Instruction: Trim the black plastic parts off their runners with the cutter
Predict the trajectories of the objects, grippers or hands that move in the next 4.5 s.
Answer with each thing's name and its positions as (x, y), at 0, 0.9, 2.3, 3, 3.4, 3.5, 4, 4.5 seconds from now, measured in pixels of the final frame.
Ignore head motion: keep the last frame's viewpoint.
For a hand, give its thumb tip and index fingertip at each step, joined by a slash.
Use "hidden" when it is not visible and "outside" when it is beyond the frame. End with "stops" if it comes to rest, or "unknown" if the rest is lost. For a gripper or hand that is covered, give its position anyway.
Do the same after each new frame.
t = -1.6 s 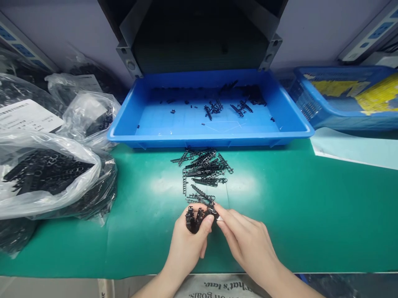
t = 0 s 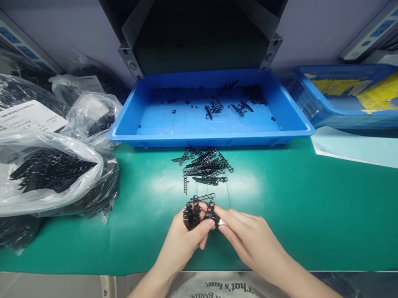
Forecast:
white-handled cutter: (221, 222) (219, 221) (235, 212) (218, 219) (217, 222) (216, 222) (225, 209) (233, 214)
bunch of black plastic parts: (192, 216) (193, 216) (173, 207) (191, 213) (191, 215) (191, 215) (182, 210) (170, 206)
black ladder-shaped plastic part: hidden hidden (206, 221) (211, 215) (210, 216) (209, 216) hidden hidden
black ladder-shaped plastic part: hidden hidden (204, 198) (204, 198) (204, 198) (204, 198) (206, 201) (204, 219)
left hand: (212, 216)/(208, 213) (212, 216)/(208, 216) (189, 202)/(187, 211) (209, 213)/(211, 224) (208, 216)/(208, 221) (208, 216)/(206, 223) (198, 207)/(195, 220) (185, 204)/(182, 205)
right hand: (222, 225)/(210, 210) (222, 223)/(211, 207) (224, 210)/(235, 222) (221, 223)/(208, 207) (220, 223)/(208, 208) (219, 223)/(208, 208) (216, 212)/(215, 201) (219, 212)/(238, 223)

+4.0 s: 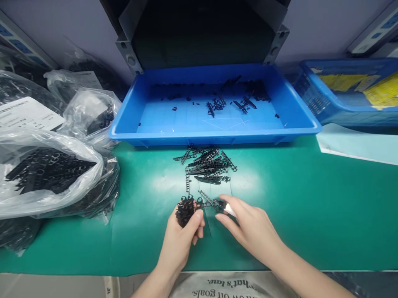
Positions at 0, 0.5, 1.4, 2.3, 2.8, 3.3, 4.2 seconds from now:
white-handled cutter: (229, 209) (238, 215) (224, 222) (220, 223) (215, 222) (226, 214) (228, 214)
bunch of black plastic parts: (185, 211) (173, 207) (192, 213) (190, 214) (185, 216) (136, 209) (44, 169)
black ladder-shaped plastic part: (210, 201) (209, 220) (216, 215) (212, 216) (207, 216) hidden hidden
left hand: (202, 208)/(199, 221) (189, 204)/(185, 205) (213, 217)/(211, 214) (211, 217)/(205, 212) (206, 214)/(203, 215) (158, 201)/(149, 199) (214, 220)/(217, 217)
right hand: (220, 213)/(219, 201) (224, 213)/(244, 224) (225, 224)/(213, 209) (222, 225)/(211, 208) (218, 224)/(207, 210) (217, 215)/(212, 201) (222, 212)/(214, 213)

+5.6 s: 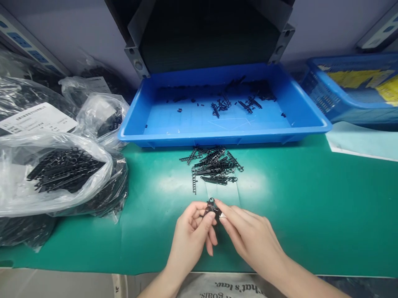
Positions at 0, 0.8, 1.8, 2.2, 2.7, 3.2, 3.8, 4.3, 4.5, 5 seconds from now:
white-handled cutter: (221, 215) (229, 187) (226, 216) (225, 216) (223, 213) (238, 180) (243, 209) (228, 216) (228, 216) (225, 214)
bunch of black plastic parts: (212, 209) (182, 212) (198, 210) (198, 210) (196, 213) (188, 211) (204, 212) (200, 212) stops
black ladder-shaped plastic part: hidden (214, 187) (216, 209) (216, 209) (215, 208) hidden hidden hidden hidden hidden
black ladder-shaped plastic part: hidden hidden hidden hidden hidden (221, 184) (223, 209) (218, 209) stops
left hand: (212, 209)/(210, 212) (196, 200)/(199, 206) (217, 210)/(214, 207) (217, 209)/(217, 217) (214, 206)/(213, 219) (202, 204)/(196, 222) (227, 215)/(219, 211) (221, 209)/(214, 208) (220, 210)/(215, 212) (216, 208)/(213, 210)
right hand: (225, 217)/(214, 201) (233, 187)/(229, 186) (229, 217)/(216, 203) (228, 219)/(215, 203) (227, 217)/(214, 202) (233, 182)/(232, 180) (236, 209)/(229, 201) (232, 218)/(216, 203) (232, 220)/(217, 204) (229, 217)/(216, 203)

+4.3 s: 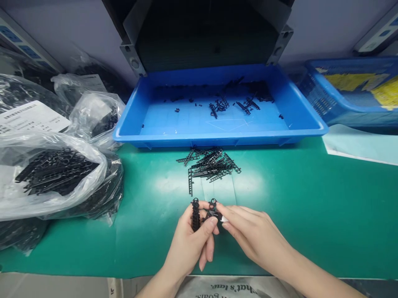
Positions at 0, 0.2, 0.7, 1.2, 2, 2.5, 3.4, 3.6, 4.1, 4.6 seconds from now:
white-handled cutter: (224, 219) (224, 220) (220, 217) (219, 174) (230, 210) (223, 218) (228, 175) (228, 166) (232, 223) (228, 217)
bunch of black plastic parts: (196, 215) (196, 216) (194, 217) (193, 220) (192, 217) (192, 217) (192, 213) (185, 215) (203, 215) (201, 217)
black ladder-shaped plastic part: hidden hidden hidden hidden hidden hidden hidden hidden (217, 234) (218, 211)
left hand: (217, 213)/(210, 211) (216, 213)/(211, 215) (212, 211)/(209, 212) (208, 213)/(207, 219) (214, 213)/(213, 212) (214, 213)/(214, 217) (204, 207)/(204, 206) (203, 208)/(201, 219) (224, 220)/(216, 224) (221, 218)/(215, 226)
right hand: (228, 221)/(212, 205) (228, 223)/(213, 207) (225, 221)/(212, 206) (217, 174)/(214, 170) (228, 212)/(215, 200) (227, 219)/(215, 206) (223, 179)/(221, 168) (226, 167)/(223, 164) (227, 224)/(214, 224) (232, 219)/(216, 205)

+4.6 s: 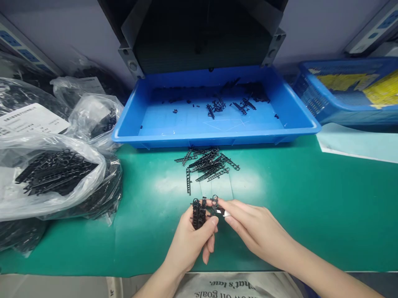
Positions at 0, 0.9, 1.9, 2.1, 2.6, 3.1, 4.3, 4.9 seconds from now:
white-handled cutter: (225, 214) (219, 214) (227, 213) (226, 210) (222, 215) (220, 213) (230, 205) (243, 211)
bunch of black plastic parts: (198, 214) (196, 213) (196, 209) (196, 208) (197, 210) (196, 211) (209, 219) (193, 213)
left hand: (218, 215)/(212, 223) (213, 208)/(210, 214) (214, 211)/(207, 210) (213, 208)/(210, 212) (214, 210)/(210, 209) (212, 207)/(208, 215) (230, 228)/(224, 220) (209, 208)/(205, 214)
right hand: (229, 216)/(214, 203) (223, 216)/(211, 202) (225, 205)/(213, 205) (227, 211)/(214, 200) (224, 217)/(211, 204) (222, 216)/(212, 202) (218, 206)/(227, 216) (236, 212)/(230, 212)

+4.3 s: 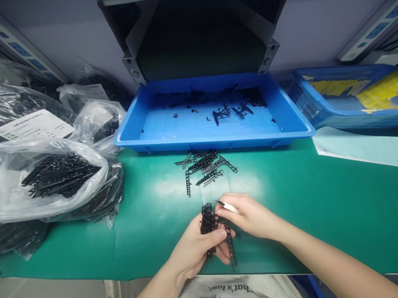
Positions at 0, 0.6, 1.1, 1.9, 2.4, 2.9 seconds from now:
white-handled cutter: (228, 207) (240, 212) (253, 228) (251, 222) (238, 219) (232, 228)
bunch of black plastic parts: (208, 220) (192, 214) (211, 226) (212, 225) (206, 217) (205, 221)
black ladder-shaped plastic part: (230, 244) (236, 240) (235, 228) (229, 239) (222, 213) (223, 220)
left hand: (228, 229)/(222, 222) (207, 210)/(203, 215) (229, 230)/(227, 230) (231, 228)/(228, 230) (223, 218)/(222, 222) (224, 220)/(221, 225)
right hand: (217, 208)/(225, 217) (234, 214)/(229, 214) (243, 228)/(245, 237) (239, 225)/(238, 230) (240, 220)/(226, 207) (234, 230)/(220, 213)

